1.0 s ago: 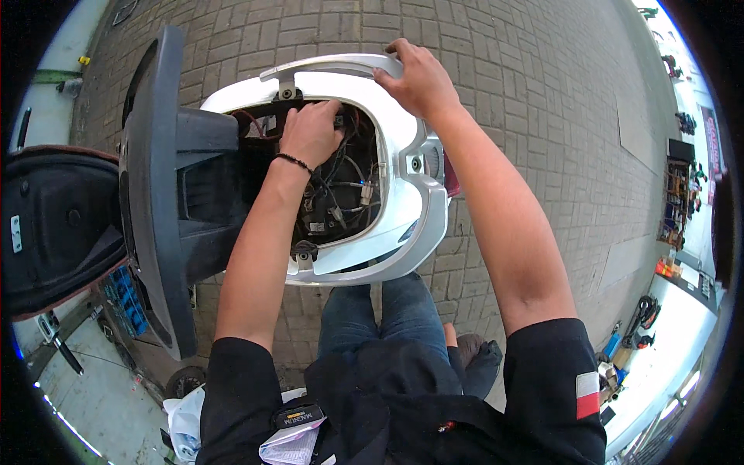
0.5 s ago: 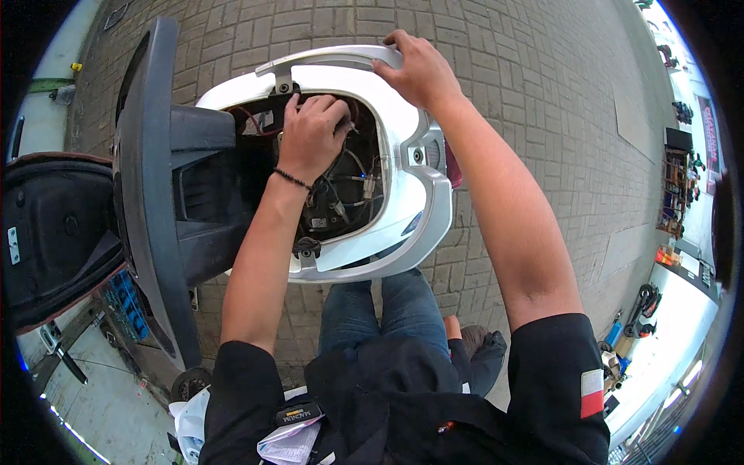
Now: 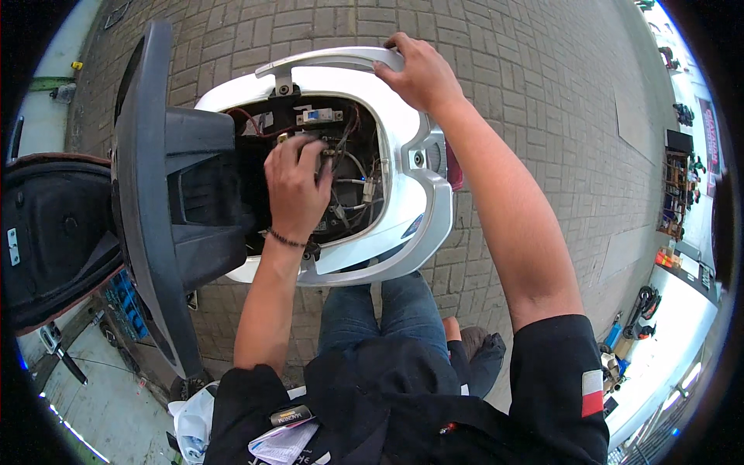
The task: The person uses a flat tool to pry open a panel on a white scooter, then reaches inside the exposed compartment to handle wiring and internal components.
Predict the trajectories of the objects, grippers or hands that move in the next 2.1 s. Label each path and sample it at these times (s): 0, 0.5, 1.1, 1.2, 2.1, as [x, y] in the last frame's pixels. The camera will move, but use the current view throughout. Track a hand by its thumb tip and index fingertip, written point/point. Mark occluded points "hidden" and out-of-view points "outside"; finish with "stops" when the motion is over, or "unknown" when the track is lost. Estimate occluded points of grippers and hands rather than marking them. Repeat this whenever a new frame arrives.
left hand: [326, 164]/[321, 147] [295, 211]/[281, 187] [299, 208]/[297, 193] [312, 208]/[308, 189] [329, 191]/[319, 185]

